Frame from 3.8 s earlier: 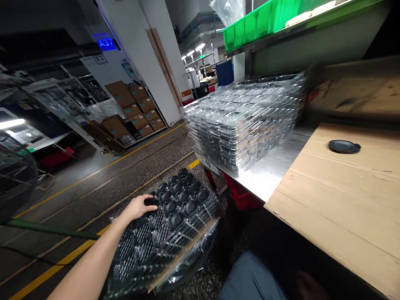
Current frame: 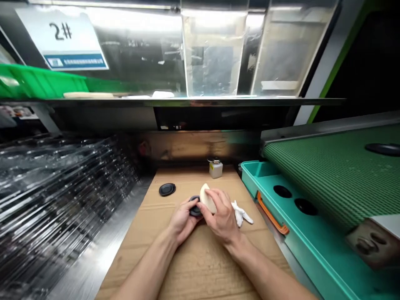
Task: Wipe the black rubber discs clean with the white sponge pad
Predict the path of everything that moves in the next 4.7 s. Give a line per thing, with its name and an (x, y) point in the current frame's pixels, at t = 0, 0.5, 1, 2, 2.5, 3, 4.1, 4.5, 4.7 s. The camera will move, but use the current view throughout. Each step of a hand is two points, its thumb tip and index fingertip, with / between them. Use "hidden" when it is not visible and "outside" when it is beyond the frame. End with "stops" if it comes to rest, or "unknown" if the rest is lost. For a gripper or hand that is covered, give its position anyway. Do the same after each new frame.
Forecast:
black rubber disc: (195, 207) (198, 208) (201, 209) (202, 209) (197, 212) (200, 207) (198, 206) (201, 205) (204, 208)
white half-round sponge pad: (207, 198) (196, 204) (211, 196) (211, 220) (200, 205) (204, 195) (212, 202) (204, 217) (214, 203)
left hand: (198, 196)/(202, 194) (195, 196)/(204, 195) (199, 197)/(207, 200) (198, 195)/(208, 198) (197, 197)/(204, 197) (197, 195)/(205, 196) (194, 195)/(201, 194) (200, 196)/(207, 195) (200, 197)/(206, 197)
right hand: (205, 204)/(207, 190) (198, 209)/(194, 199) (209, 201)/(210, 189) (207, 213)/(204, 211) (204, 203)/(203, 195) (206, 199)/(207, 191) (214, 198)/(212, 191) (205, 209)/(201, 206) (213, 202)/(210, 198)

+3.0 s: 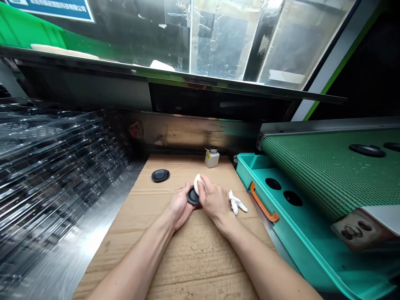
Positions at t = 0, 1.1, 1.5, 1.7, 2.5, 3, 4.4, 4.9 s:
white half-round sponge pad: (198, 184) (206, 191) (198, 205) (208, 192) (207, 192) (211, 195) (197, 200) (210, 189)
left hand: (191, 184)/(200, 185) (188, 183)/(195, 183) (194, 185)/(202, 184) (194, 186)/(200, 185) (183, 183)/(190, 179) (207, 200)/(194, 171) (192, 185)/(199, 186) (193, 184)/(196, 182)
right hand: (201, 188)/(201, 180) (210, 186)/(207, 180) (199, 198)/(195, 194) (207, 191)/(204, 187) (211, 189)/(209, 183) (208, 194)/(206, 189) (202, 195)/(202, 183) (209, 188)/(210, 180)

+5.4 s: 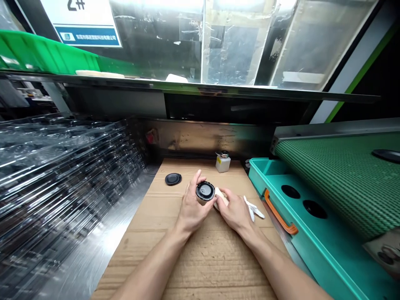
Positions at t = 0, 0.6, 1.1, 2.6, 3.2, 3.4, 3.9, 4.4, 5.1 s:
black rubber disc: (205, 191) (169, 179) (173, 177) hidden (174, 176) stops
black rubber disc: (388, 155) (388, 155) (388, 155) (384, 138) (200, 187) (206, 193) (207, 196) (205, 193) (208, 198)
white half-round sponge pad: (220, 195) (218, 197) (218, 196) hidden (223, 188) (209, 201) (215, 187) (219, 191) (216, 201)
left hand: (215, 197)/(201, 171) (176, 176)/(171, 174) (179, 174)/(175, 170) outside/(392, 126) (202, 186)/(206, 183) (204, 185)/(213, 185) (206, 188)/(212, 188) (201, 186)/(209, 186) (209, 189)/(215, 189)

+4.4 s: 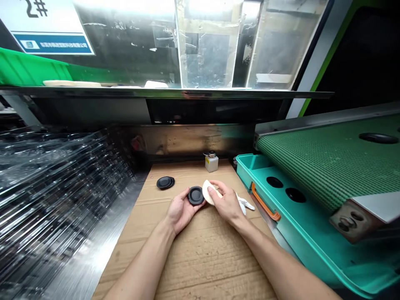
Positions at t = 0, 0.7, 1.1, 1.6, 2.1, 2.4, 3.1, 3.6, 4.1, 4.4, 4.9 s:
white half-round sponge pad: (209, 192) (206, 202) (208, 202) (209, 202) (203, 197) (206, 188) (211, 189) (204, 196) (194, 202) (194, 198) (195, 189)
left hand: (191, 189)/(199, 188) (198, 191)/(205, 190) (200, 192)/(206, 189) (200, 192)/(206, 190) (196, 191)/(203, 190) (195, 191)/(203, 191) (190, 188)/(198, 186) (193, 188)/(203, 192) (193, 189)/(202, 190) (196, 191)/(204, 193) (190, 187)/(202, 187)
right hand: (211, 189)/(209, 184) (207, 197)/(204, 196) (207, 196)/(205, 196) (208, 198)/(206, 197) (206, 194)/(202, 192) (209, 189)/(207, 186) (215, 186)/(213, 181) (207, 193)/(206, 186) (197, 203)/(195, 192) (197, 204)/(191, 192) (199, 196)/(197, 184)

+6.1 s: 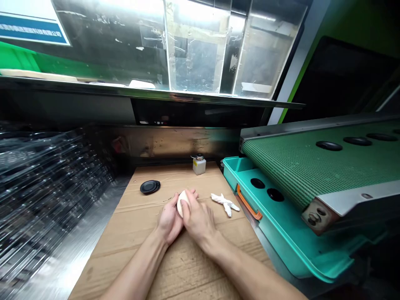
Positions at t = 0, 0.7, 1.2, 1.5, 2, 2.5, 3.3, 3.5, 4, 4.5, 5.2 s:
white half-round sponge pad: (183, 203) (195, 221) stops
small white cloth rag: (226, 203) (212, 194) (206, 187) (196, 153) (191, 153) (158, 205) (179, 197) (173, 196) (179, 193) (183, 192) (178, 199)
left hand: (180, 192)/(189, 188) (165, 190)/(174, 184) (170, 191)/(178, 186) (178, 194)/(186, 190) (173, 195)/(182, 190) (170, 192)/(178, 188) (178, 192)/(185, 190) (179, 191)/(185, 190) (182, 191)/(187, 190) (182, 192)/(187, 191) (179, 192)/(184, 189)
right hand: (188, 196)/(191, 186) (212, 192)/(212, 191) (211, 185)/(209, 184) (204, 156)/(202, 153) (200, 156)/(199, 156) (180, 196)/(178, 194) (185, 201)/(184, 204) (182, 200)/(178, 200) (186, 195)/(186, 198) (189, 194)/(188, 197) (183, 199)/(182, 199)

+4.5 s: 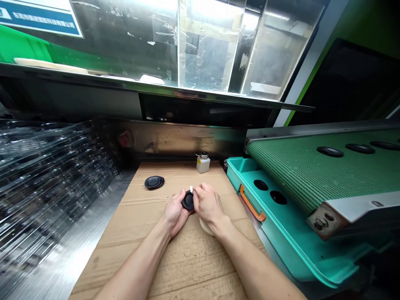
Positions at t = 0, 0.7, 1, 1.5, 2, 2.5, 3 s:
small white cloth rag: (192, 190) (188, 196) (192, 195) (190, 200) (190, 201) (189, 191) (196, 194)
right hand: (194, 193)/(193, 196) (188, 197)/(186, 197) (191, 200)/(189, 201) (192, 202)/(190, 204) (192, 202)/(189, 203) (192, 195)/(191, 195) (197, 195)/(196, 197)

